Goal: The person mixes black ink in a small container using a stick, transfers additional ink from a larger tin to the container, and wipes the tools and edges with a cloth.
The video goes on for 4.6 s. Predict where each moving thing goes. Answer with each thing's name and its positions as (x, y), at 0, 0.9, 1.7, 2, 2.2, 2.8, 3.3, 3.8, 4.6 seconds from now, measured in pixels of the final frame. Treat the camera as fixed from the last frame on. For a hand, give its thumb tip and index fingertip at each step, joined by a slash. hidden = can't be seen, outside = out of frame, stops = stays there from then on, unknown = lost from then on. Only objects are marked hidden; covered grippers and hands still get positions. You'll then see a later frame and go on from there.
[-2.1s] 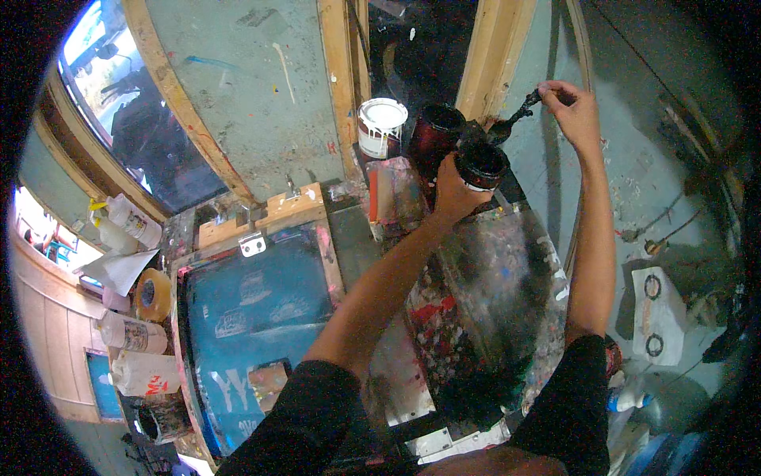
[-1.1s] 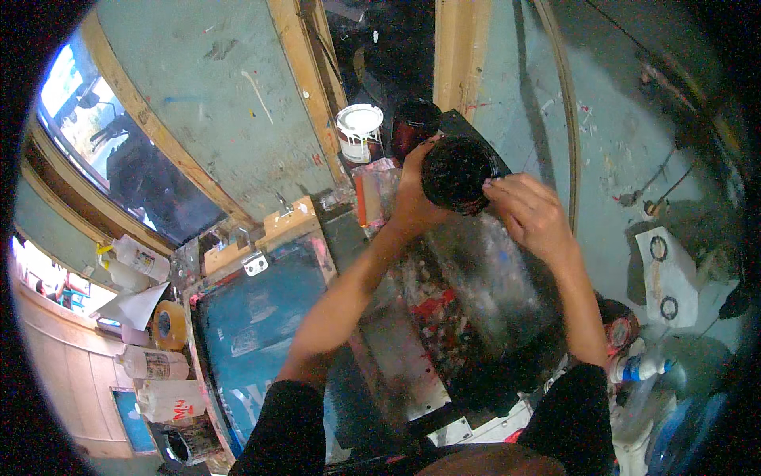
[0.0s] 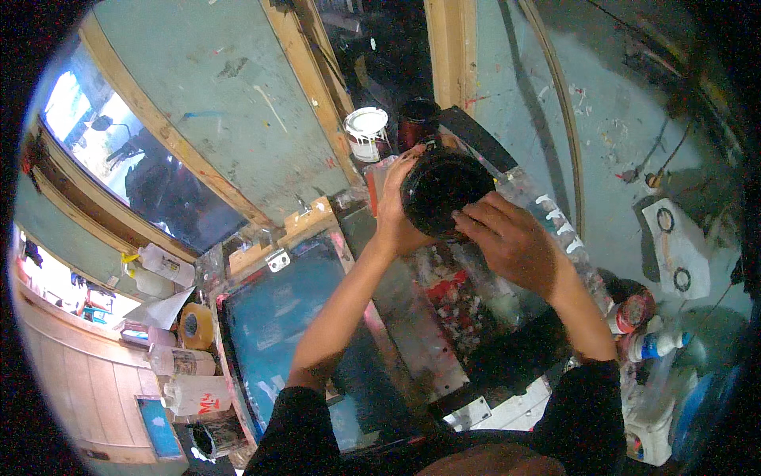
black ink can with white label: (445, 193) (442, 193) (449, 186) (438, 175) (437, 172) (419, 172) (412, 184) (423, 189) (482, 143)
ink-coated spoon: (453, 215) (457, 226) (459, 192) (444, 185) (441, 183) (429, 198) (430, 200) (434, 194) (504, 152)
left hand: (453, 213)/(422, 156) (447, 211)/(408, 157) (443, 203)/(418, 160) (436, 187)/(399, 148) (437, 185)/(391, 151) (436, 192)/(375, 147) (428, 197)/(368, 158) (426, 195)/(383, 158) (495, 174)/(449, 123)
right hand: (479, 239)/(461, 215) (490, 254)/(461, 228) (464, 198)/(469, 195) (452, 183)/(458, 201) (450, 178)/(449, 197) (450, 227)/(439, 206) (452, 234)/(440, 215) (440, 205)/(450, 214) (512, 152)/(512, 168)

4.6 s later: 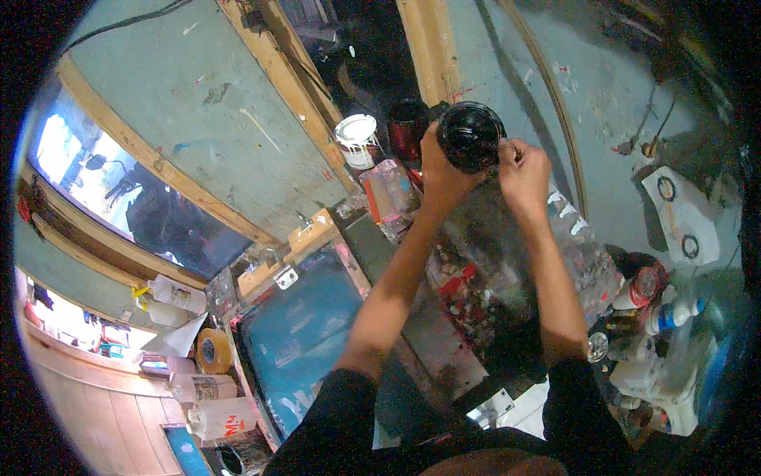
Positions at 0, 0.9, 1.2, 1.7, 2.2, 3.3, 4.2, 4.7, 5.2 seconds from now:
black ink can with white label: (470, 137) (452, 137) (448, 139) (448, 151) stops
large red ink tin: (407, 127) (407, 127) (407, 127) (394, 131) (395, 123) (251, 386) outside outside outside
ink-coated spoon: (493, 143) (483, 86) (457, 71) (400, 109) (405, 110) (302, 356) outside stops
left hand: (488, 165)/(435, 121) (475, 159)/(435, 129) (473, 160)/(433, 131) (419, 144)/(384, 137) (425, 128)/(383, 118) (317, 348)/(248, 322) outside outside (247, 473)/outside
right hand: (501, 142)/(504, 157) (516, 70)/(521, 80) (488, 56)/(495, 67) (402, 100)/(405, 98) (406, 111)/(414, 105) (326, 370)/(306, 362) outside outside outside

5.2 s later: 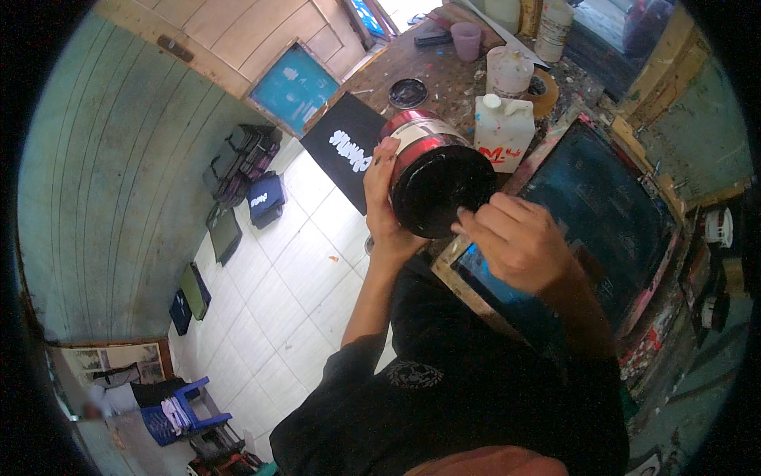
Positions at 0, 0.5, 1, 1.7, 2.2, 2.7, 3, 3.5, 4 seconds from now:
large red ink tin: (435, 175) (440, 176) (438, 177) (425, 159) (412, 144) (381, 134) stops
ink-coated spoon: (455, 208) (449, 188) (452, 201) (454, 172) (455, 159) (474, 160) (493, 172) (471, 180) (473, 184)
left hand: (453, 203)/(389, 155) (456, 204)/(392, 155) (452, 207)/(387, 154) (437, 183)/(392, 143) (416, 161)/(390, 133) (403, 159)/(360, 120) (400, 159)/(357, 117) unknown
right hand: (470, 232)/(469, 212) (471, 226)/(462, 204) (471, 237)/(463, 218) (459, 184)/(465, 187) (479, 153)/(471, 178) (511, 172)/(507, 177) (532, 188)/(533, 190) (496, 206)/(497, 197) (493, 210)/(492, 198)

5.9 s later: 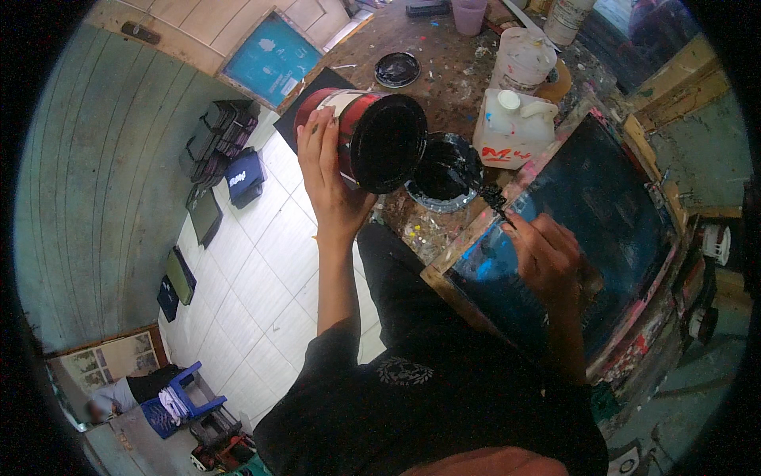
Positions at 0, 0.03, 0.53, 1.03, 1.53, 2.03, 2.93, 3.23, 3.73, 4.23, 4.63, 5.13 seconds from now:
large red ink tin: hidden hidden (357, 134) (357, 137) (377, 133) (368, 73) (429, 76) stops
ink-coated spoon: (485, 190) (485, 190) (483, 192) (482, 193) (460, 146) hidden hidden hidden hidden hidden hidden hidden
right hand: (512, 229)/(510, 218) (513, 229)/(510, 218) (512, 231)/(512, 220) (515, 229)/(513, 220) (503, 179)/(511, 163) (460, 98)/(470, 83) (446, 185)/(452, 170) (447, 185)/(454, 174) unknown

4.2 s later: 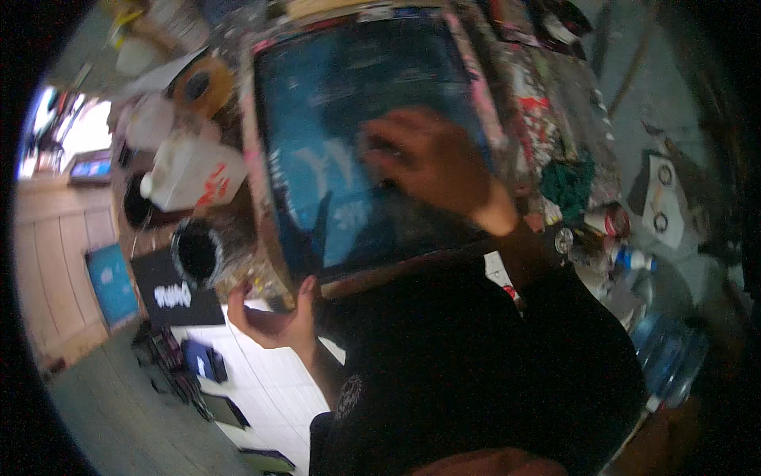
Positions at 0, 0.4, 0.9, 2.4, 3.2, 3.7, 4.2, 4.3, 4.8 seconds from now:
gray-rimmed ink mixing can: (202, 251) (202, 251) (202, 251) (202, 251) (202, 251) (202, 251) (202, 251) (202, 251) (224, 257)
black-handled stirring stick: hidden hidden hidden hidden hidden hidden (216, 218) (216, 218) (230, 226)
green cloth: (567, 187) (572, 189) (581, 199) (586, 188) (592, 188) (569, 185) hidden hidden hidden
left hand: (308, 276)/(235, 286) (535, 219)/(553, 178) (568, 193)/(588, 174) (560, 183)/(585, 166) (557, 187)/(585, 167) (540, 169)/(550, 129) (262, 277)/(206, 306) (262, 256)/(200, 281) (270, 238)/(210, 251)
right hand: (375, 161)/(372, 131) (562, 199)/(567, 193) (562, 207)/(558, 198) (570, 186)/(564, 185) (560, 186)/(559, 181) (555, 187)/(557, 178) (387, 182)/(361, 155) (267, 230)/(238, 207) (219, 247)/(221, 229)

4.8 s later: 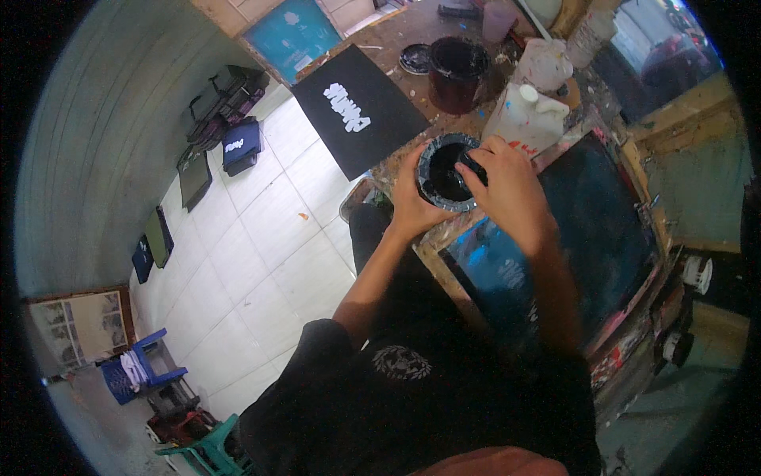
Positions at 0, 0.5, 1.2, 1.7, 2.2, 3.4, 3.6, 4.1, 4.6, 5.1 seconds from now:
gray-rimmed ink mixing can: (451, 173) (455, 197) (458, 202) (460, 198) stops
black-handled stirring stick: (468, 164) (474, 196) (491, 195) (480, 204) (485, 198) (479, 208) (476, 207) (492, 194) (478, 204) (475, 207)
left hand: (466, 205)/(428, 146) (462, 217)/(425, 165) (459, 220)/(428, 170) (459, 217)/(427, 168) (459, 219)/(429, 170) (460, 219)/(430, 167) (461, 216)/(432, 168) stops
right hand: (463, 167)/(475, 161) (474, 198)/(478, 190) (485, 205)/(491, 194) (483, 206)/(487, 200) (482, 206)/(486, 204) (481, 209)/(486, 205) (482, 209)/(487, 200) (489, 205)/(492, 196) (481, 211)/(485, 201) (483, 208)/(486, 196)

